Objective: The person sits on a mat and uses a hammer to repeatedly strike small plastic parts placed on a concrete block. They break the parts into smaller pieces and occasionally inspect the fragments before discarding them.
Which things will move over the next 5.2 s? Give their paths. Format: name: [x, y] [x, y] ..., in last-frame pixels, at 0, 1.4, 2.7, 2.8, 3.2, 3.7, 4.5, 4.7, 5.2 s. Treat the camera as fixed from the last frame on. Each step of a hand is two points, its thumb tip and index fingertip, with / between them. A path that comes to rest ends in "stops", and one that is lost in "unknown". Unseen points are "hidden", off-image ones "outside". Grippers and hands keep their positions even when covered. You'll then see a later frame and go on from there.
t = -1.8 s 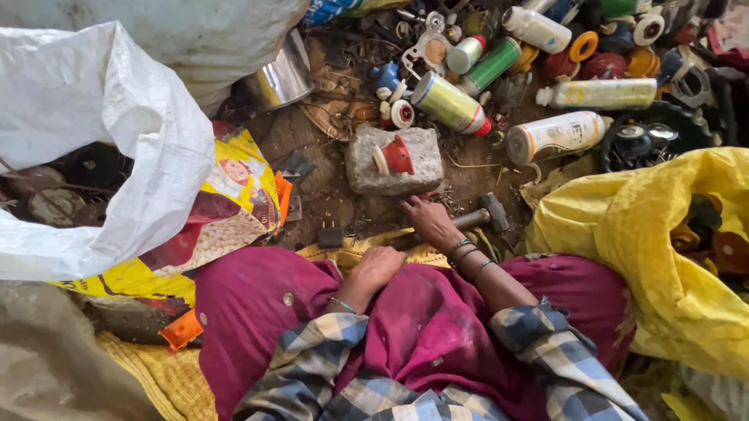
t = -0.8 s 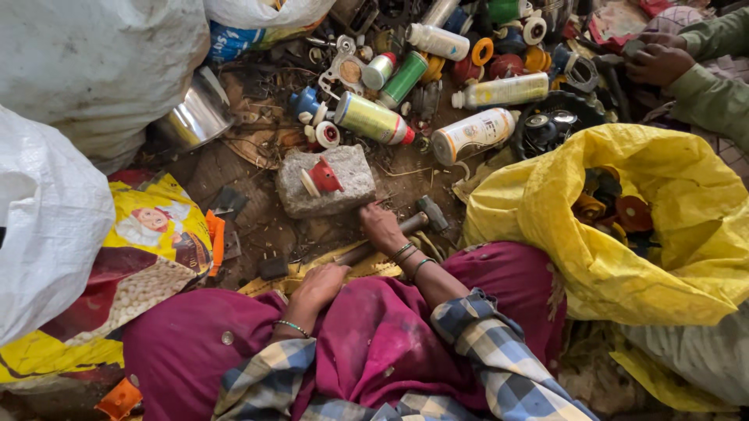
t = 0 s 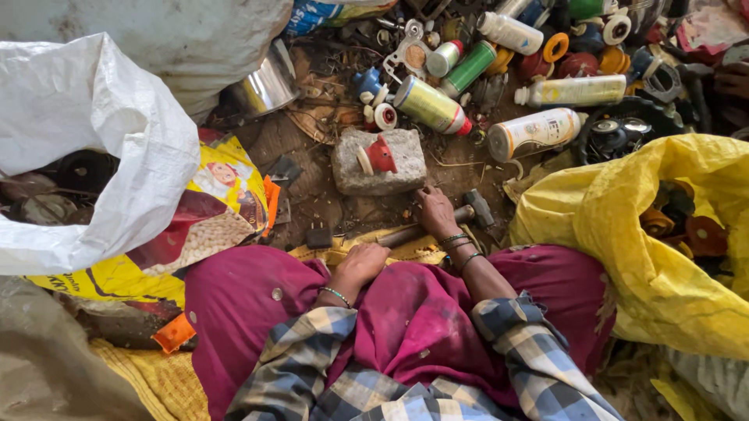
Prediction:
left hand: [385, 256]/[384, 256] [383, 256]/[388, 250] [556, 362]/[579, 296] outside/[696, 380] outside/[680, 395] outside/[737, 409] [512, 307]/[527, 208] [371, 140]/[357, 102] [373, 175]/[363, 134]
right hand: [415, 208]/[415, 192] [478, 182]/[477, 174] [432, 229]/[426, 217] [430, 234]/[425, 219] [431, 231]/[424, 215] [429, 236]/[422, 218] [432, 237]/[427, 218] [432, 232]/[426, 217] [423, 231]/[418, 213]

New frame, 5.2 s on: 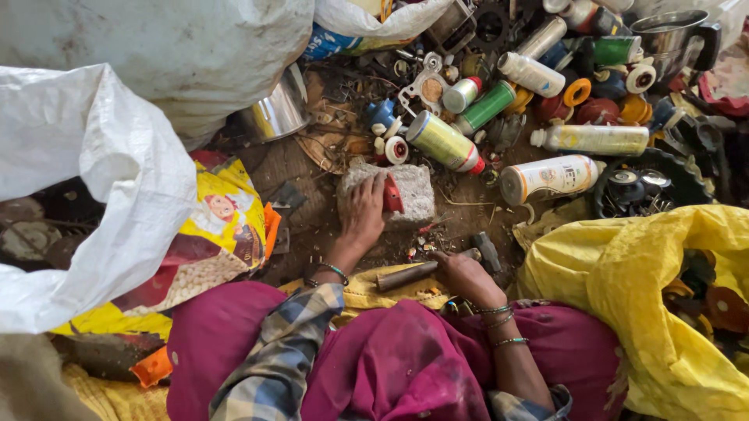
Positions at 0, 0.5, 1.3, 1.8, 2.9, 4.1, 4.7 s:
red and white plastic valve part: [391, 195] [417, 197] [444, 187] [432, 192] [418, 193] stops
black rubber disc: hidden [416, 195] [443, 184] [430, 189] hidden [419, 191] [416, 192]
left hand: [389, 212]/[382, 170] [421, 215]/[409, 174] [417, 203]/[409, 179] [408, 197]/[407, 202] [381, 182]/[380, 178] [421, 216]/[417, 207] [409, 201]/[404, 197]
right hand: [436, 274]/[432, 254] [441, 221]/[434, 213] [469, 185]/[444, 174] [446, 193]/[440, 170] [410, 208]/[423, 177] [446, 191]/[433, 180] [449, 191]/[427, 182]

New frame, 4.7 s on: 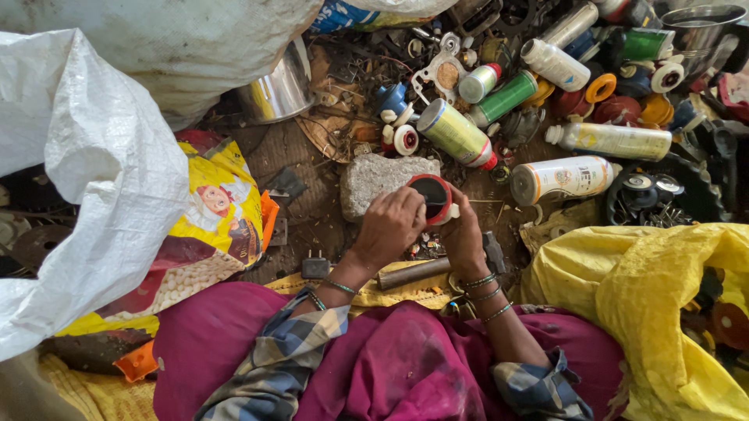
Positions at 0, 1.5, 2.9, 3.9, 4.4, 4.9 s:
red and white plastic valve part: [433, 200] [429, 201] [449, 192] [453, 195] [423, 192] [408, 195]
black rubber disc: [431, 195] [422, 195] [402, 180] hidden hidden hidden
left hand: [423, 208]/[418, 202] [412, 198]/[416, 195] [392, 186]/[394, 173] [434, 226]/[443, 198] [413, 188]/[409, 184] [398, 184]/[394, 181]
right hand: [466, 196]/[441, 183] [447, 210]/[439, 189] [468, 196]/[457, 180] [475, 195]/[449, 178] [465, 197]/[425, 193] [425, 210]/[427, 186]

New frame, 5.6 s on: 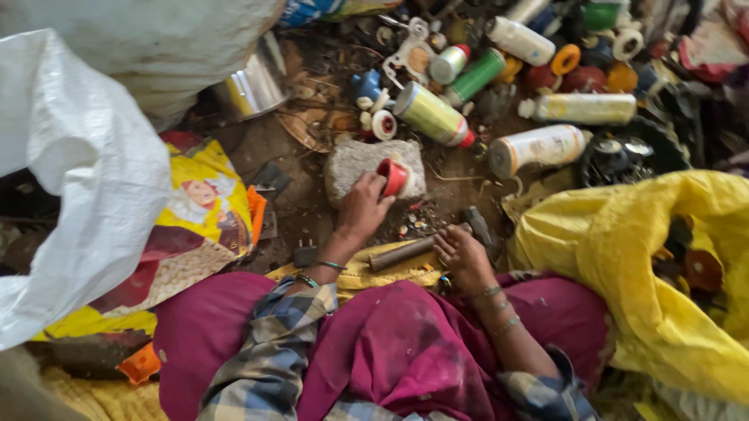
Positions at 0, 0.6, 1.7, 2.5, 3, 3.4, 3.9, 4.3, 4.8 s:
right hand: [453, 226]/[447, 224] [467, 221]/[466, 215] [463, 198]/[469, 184] [469, 180]/[471, 165] [591, 158]/[579, 157] [492, 164]/[488, 158] [432, 234]/[446, 247] [440, 234]/[432, 261] [437, 232]/[428, 258]

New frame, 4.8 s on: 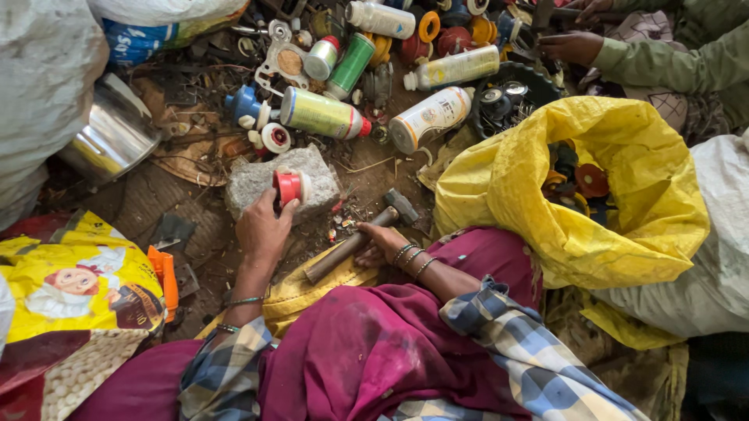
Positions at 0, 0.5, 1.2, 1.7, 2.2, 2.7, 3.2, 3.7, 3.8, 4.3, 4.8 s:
hammer with brown handle: [364, 235] [365, 234] [373, 214] [369, 185] [319, 206] [339, 201] [366, 193] [395, 186] [391, 189] [405, 196] [394, 182]
left hand: [297, 201]/[278, 195] [300, 203]/[280, 193] [291, 201]/[275, 196] [288, 205]/[274, 206] [289, 208]/[278, 206] [290, 207]/[279, 210] stops
right hand: [359, 223]/[359, 250] [358, 222]/[359, 247] [378, 198]/[375, 205] [370, 207]/[373, 196] [333, 231]/[338, 193] [340, 227]/[351, 191] [355, 217]/[374, 187] [375, 211]/[394, 187] [366, 216]/[382, 192] [377, 215]/[393, 195] [377, 215]/[389, 196]

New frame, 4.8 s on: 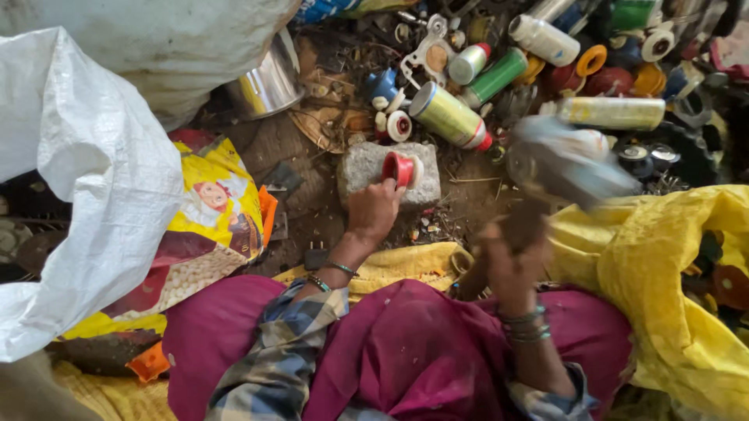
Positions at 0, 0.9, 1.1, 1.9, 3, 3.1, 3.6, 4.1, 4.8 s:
hammer with brown handle: [536, 205] [465, 194] [452, 202] [519, 189] [499, 207] [480, 209] [483, 247] [472, 264] [482, 241]
small red plastic shard: hidden hidden hidden hidden hidden hidden [363, 184] [368, 205] [364, 207]
left hand: [403, 188]/[391, 194] [400, 192]/[389, 197] [402, 189]/[389, 194] [400, 189]/[388, 195] [391, 183]/[384, 190] [387, 177]/[386, 188] [373, 181]/[366, 181] [370, 206]/[365, 196] [377, 214]/[368, 204]
right hand: [491, 229]/[509, 216] [438, 227]/[446, 205] [443, 233]/[450, 214] [487, 215]/[482, 212] [481, 218]/[481, 214] [472, 213]/[470, 220] [482, 234]/[479, 238] [483, 233]/[491, 219] [440, 237]/[440, 229]

